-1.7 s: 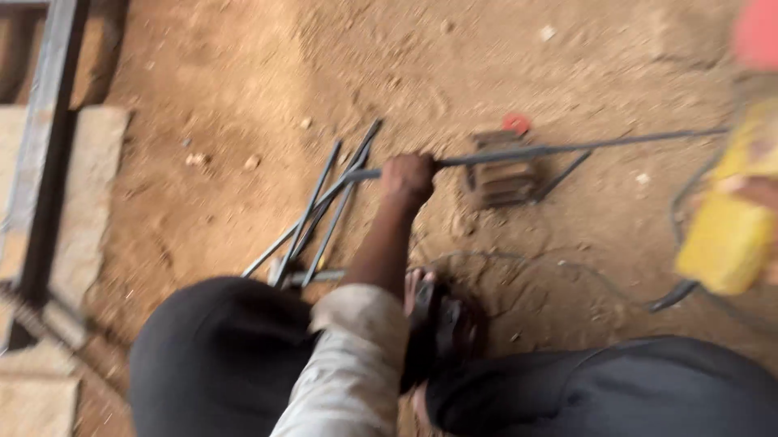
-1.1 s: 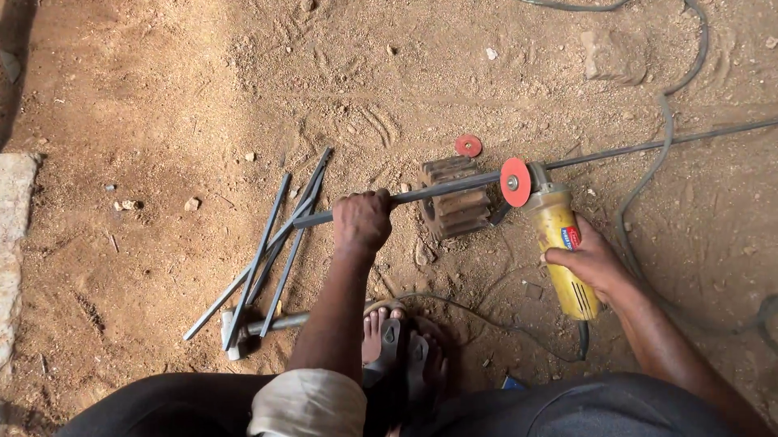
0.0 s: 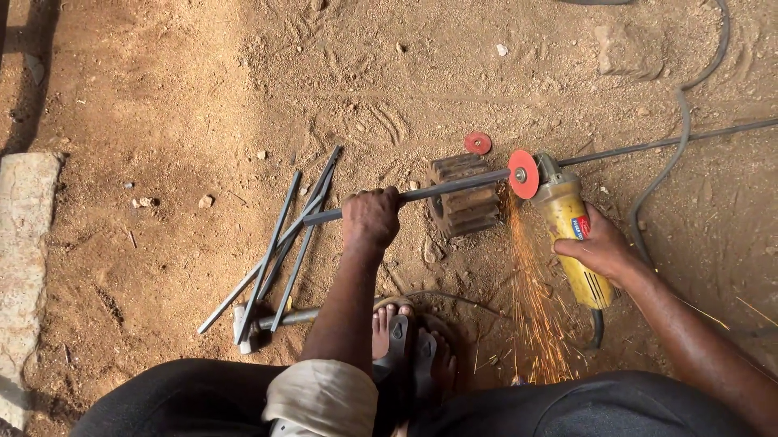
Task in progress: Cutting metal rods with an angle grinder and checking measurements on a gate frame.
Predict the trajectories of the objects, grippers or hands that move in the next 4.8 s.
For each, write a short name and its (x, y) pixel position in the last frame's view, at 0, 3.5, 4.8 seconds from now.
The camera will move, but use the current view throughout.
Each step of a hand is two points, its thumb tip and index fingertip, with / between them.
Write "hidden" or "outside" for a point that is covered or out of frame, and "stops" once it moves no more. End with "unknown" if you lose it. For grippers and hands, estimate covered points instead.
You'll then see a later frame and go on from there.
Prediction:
yellow angle grinder with red disc: (568, 231) (621, 224) (569, 240)
long metal rod: (564, 161) (529, 197) (567, 171)
left hand: (403, 203)/(391, 208) (442, 221)/(445, 217) (394, 211)/(389, 217)
right hand: (557, 249)/(569, 214) (603, 246)/(607, 224) (557, 260)/(569, 227)

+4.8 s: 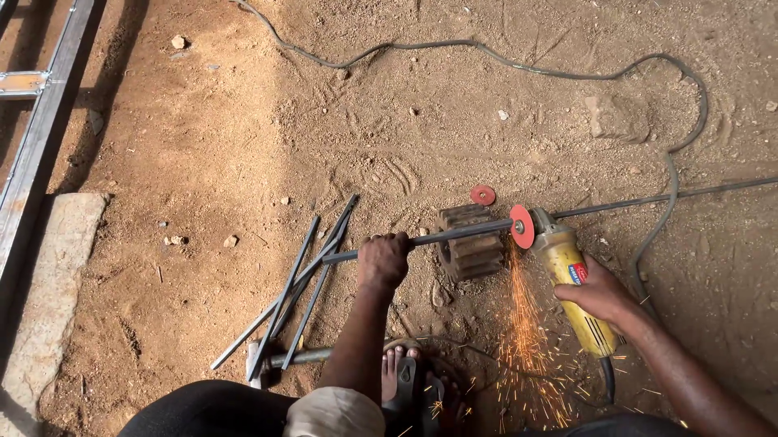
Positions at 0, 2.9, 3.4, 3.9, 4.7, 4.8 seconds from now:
yellow angle grinder with red disc: (568, 277) hidden hidden hidden (702, 163) (687, 141)
long metal rod: (562, 215) outside stops
short metal rod piece: hidden (214, 294) (215, 310) hidden hidden hidden
left hand: (407, 247)/(403, 253) (211, 345)/(198, 344) (209, 361)/(202, 363) (271, 264)/(261, 235) (581, 287)/(635, 227) (597, 286)/(598, 194)

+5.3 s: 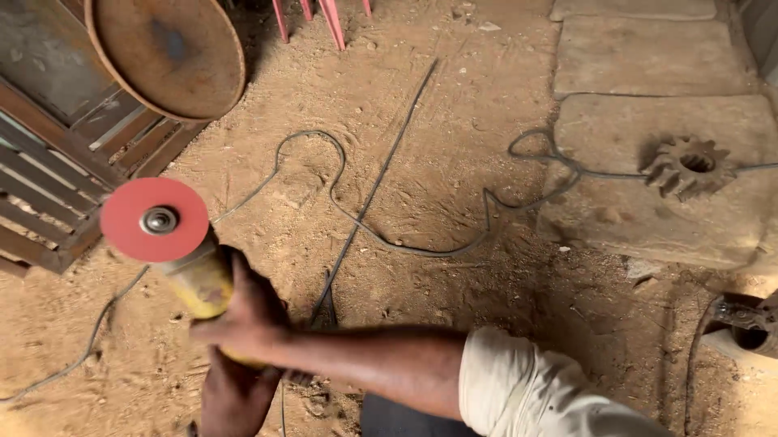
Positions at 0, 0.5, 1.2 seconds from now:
yellow angle grinder with red disc: (201, 277) (372, 293) (450, 309)
left hand: (277, 356)/(224, 340) outside/(195, 411) outside/(205, 402)
right hand: (198, 332)/(215, 256) (374, 317)/(363, 273) (451, 327)/(447, 303)

